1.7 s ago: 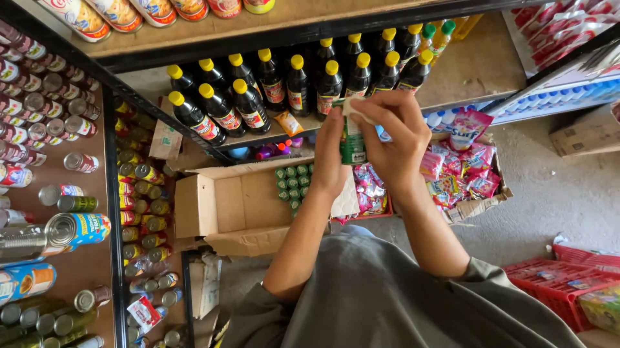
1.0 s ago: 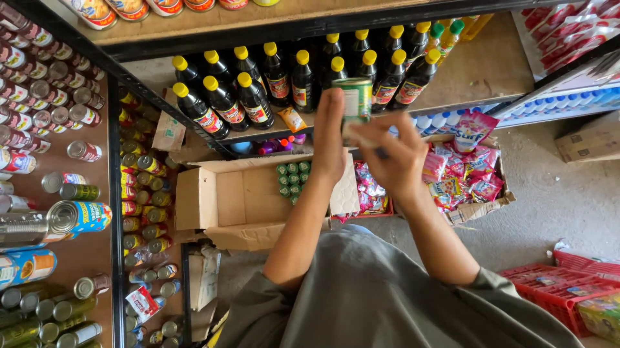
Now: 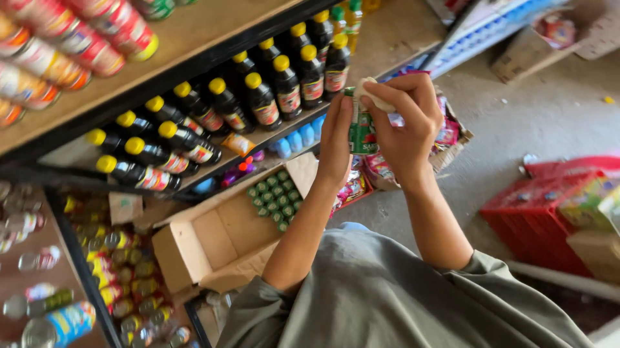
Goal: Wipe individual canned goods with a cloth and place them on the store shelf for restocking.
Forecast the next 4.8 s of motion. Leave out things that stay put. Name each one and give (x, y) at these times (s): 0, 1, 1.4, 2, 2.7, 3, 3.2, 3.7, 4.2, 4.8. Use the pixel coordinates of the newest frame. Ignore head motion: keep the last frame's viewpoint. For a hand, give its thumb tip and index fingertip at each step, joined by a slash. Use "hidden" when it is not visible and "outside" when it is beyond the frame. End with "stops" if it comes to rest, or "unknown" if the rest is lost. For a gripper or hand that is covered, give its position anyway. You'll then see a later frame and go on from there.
green sardine can: (361, 123) (387, 119) (304, 129) (256, 127) (265, 137) (261, 144) (257, 141) (253, 131) (243, 130) (254, 135)
small white cloth: (373, 95) (403, 120) (300, 114) (269, 161) (255, 119) (246, 129) (249, 140) (250, 146) (260, 157) (250, 144)
left hand: (349, 100)/(359, 90) (375, 100)/(388, 97) (286, 113)/(289, 96) (226, 125)/(255, 109) (247, 120)/(250, 95) (229, 131)/(249, 113) (226, 133)/(247, 116) (225, 126)/(243, 116) (215, 125)/(240, 110) (225, 129)/(236, 114)
right hand: (367, 91)/(367, 85) (398, 114)/(397, 107) (297, 113)/(294, 104) (263, 159)/(261, 156) (251, 120)/(252, 112) (239, 128)/(243, 121) (245, 138)/(245, 132) (245, 145)/(242, 140) (253, 155)/(251, 150) (245, 142)/(246, 136)

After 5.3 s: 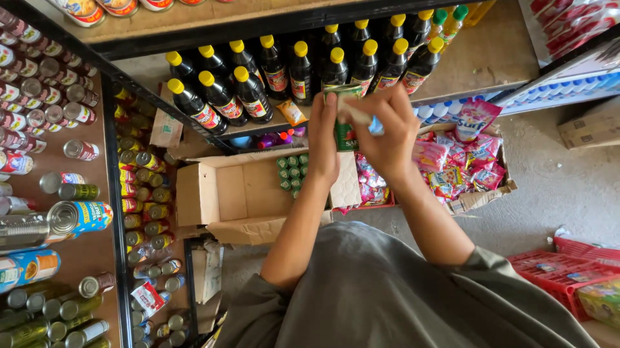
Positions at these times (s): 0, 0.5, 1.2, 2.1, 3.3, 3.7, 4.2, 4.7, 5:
green sardine can: (347, 119) (345, 123) (337, 110) (334, 114) (347, 135) (348, 140) (345, 146) (349, 136) (350, 133)
small white cloth: (354, 110) (351, 98) (346, 144) (344, 146) (352, 110) (353, 110) (348, 121) (353, 131) (353, 124)
left hand: (333, 101)/(339, 91) (329, 97)/(343, 86) (313, 89)/(330, 82) (311, 93)/(332, 86) (333, 106)/(342, 90) (334, 113)/(346, 101) (329, 120)/(346, 112) (329, 116)/(346, 104) (333, 106)/(335, 93)
right hand: (348, 104)/(349, 101) (344, 96)/(345, 89) (340, 141)/(338, 138) (338, 145)/(337, 138) (344, 107)/(348, 101) (347, 110)/(350, 102) (344, 121)/(345, 116) (348, 131)/(350, 124) (351, 118)/(353, 113)

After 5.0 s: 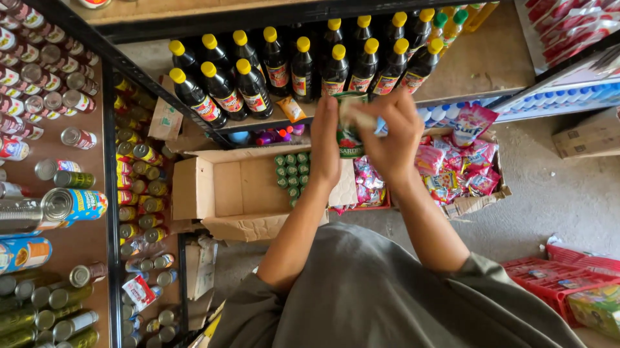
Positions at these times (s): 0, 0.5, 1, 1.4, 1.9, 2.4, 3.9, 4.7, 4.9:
green sardine can: (351, 126) (347, 124) (330, 102) (339, 117) (346, 126) (353, 113) (358, 111) (390, 105) (424, 115)
small white cloth: (356, 115) (354, 102) (334, 123) (347, 127) (364, 100) (382, 126) (369, 110) (412, 108) (449, 119)
left hand: (335, 97)/(336, 85) (327, 102)/(340, 96) (317, 79)/(322, 80) (318, 94)/(346, 90) (321, 98)/(361, 97) (374, 126)/(365, 84) (375, 114)/(365, 87) (408, 112)/(409, 81) (436, 125)/(447, 94)
right hand: (353, 109)/(355, 105) (347, 99)/(349, 91) (323, 121)/(326, 114) (341, 125)/(346, 117) (355, 96)/(363, 86) (374, 116)/(372, 112) (369, 103)/(356, 96) (402, 102)/(398, 91) (447, 114)/(444, 98)

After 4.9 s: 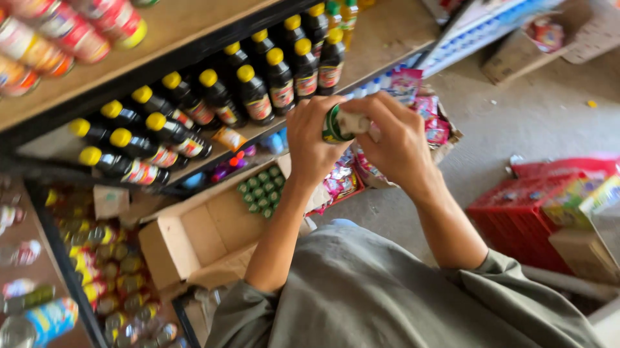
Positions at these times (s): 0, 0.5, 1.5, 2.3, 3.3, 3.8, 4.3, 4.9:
green sardine can: (337, 124) (417, 139) (365, 130) (265, 161) (369, 134) (400, 140) (381, 135) (265, 123)
small white cloth: (356, 124) (443, 149) (391, 137) (278, 163) (383, 143) (425, 141) (407, 137) (292, 130)
left hand: (353, 126)/(346, 100) (427, 152)/(439, 120) (379, 142)/(378, 107) (288, 156)/(265, 137) (385, 139)/(387, 113) (409, 156)/(419, 121) (393, 149)/(399, 115) (240, 108)/(268, 108)
right hand: (353, 118)/(341, 109) (441, 142)/(438, 139) (384, 128)/(380, 130) (274, 155)/(259, 162) (379, 135)/(369, 134) (427, 134)/(418, 131) (406, 130)/(398, 132) (299, 145)/(288, 128)

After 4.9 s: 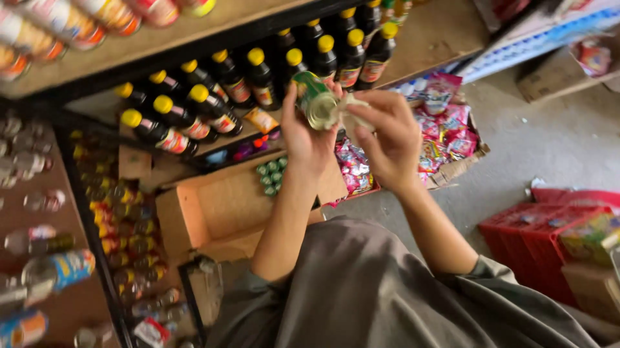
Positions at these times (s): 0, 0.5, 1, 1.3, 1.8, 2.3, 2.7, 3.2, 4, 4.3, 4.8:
green sardine can: (316, 100) (303, 119) (296, 119) (296, 120) (303, 119) (310, 110) (302, 109) (303, 114) outside outside hidden
small white cloth: (353, 109) (310, 123) (303, 136) (308, 136) (309, 135) (310, 130) (305, 137) (312, 129) hidden hidden hidden
left hand: (295, 80)/(321, 85) (281, 102)/(306, 101) (277, 100)/(285, 109) (275, 102)/(283, 110) (284, 102)/(291, 112) (294, 91)/(310, 98) (285, 84)/(308, 91) (285, 91)/(304, 98) outside outside outside
right hand: (356, 126)/(347, 107) (315, 118)/(305, 122) (310, 137)/(303, 143) (308, 136)/(307, 139) (310, 140)/(306, 140) (314, 129)/(310, 135) (310, 136)/(304, 144) (311, 126)/(310, 131) (298, 38)/(324, 7) outside unknown

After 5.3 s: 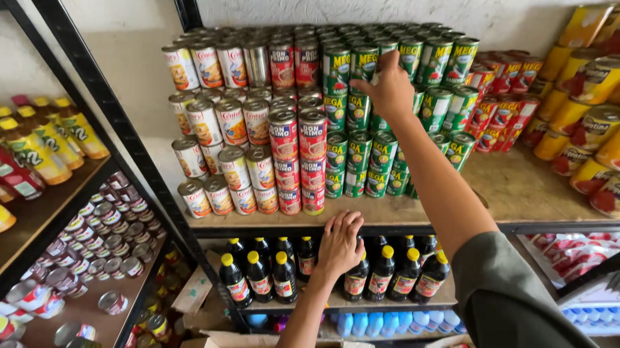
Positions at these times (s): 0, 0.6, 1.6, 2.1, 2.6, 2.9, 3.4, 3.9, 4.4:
small white cloth: hidden (351, 240) outside outside outside outside (427, 320) (431, 320) (431, 325)
green sardine can: outside outside outside outside outside (398, 347) (417, 338) (413, 330) (421, 339)
left hand: (359, 240)/(361, 220) (361, 273)/(348, 253) outside outside (333, 342)/(341, 336) (381, 320)/(400, 331) (383, 310)/(399, 316) (387, 302)/(400, 304) (408, 311)/(415, 301)
right hand: (351, 82)/(383, 65) (356, 245)/(354, 235) outside outside outside/(345, 347) outside outside/(421, 327) (429, 330)/(431, 312) (434, 333)/(427, 331)

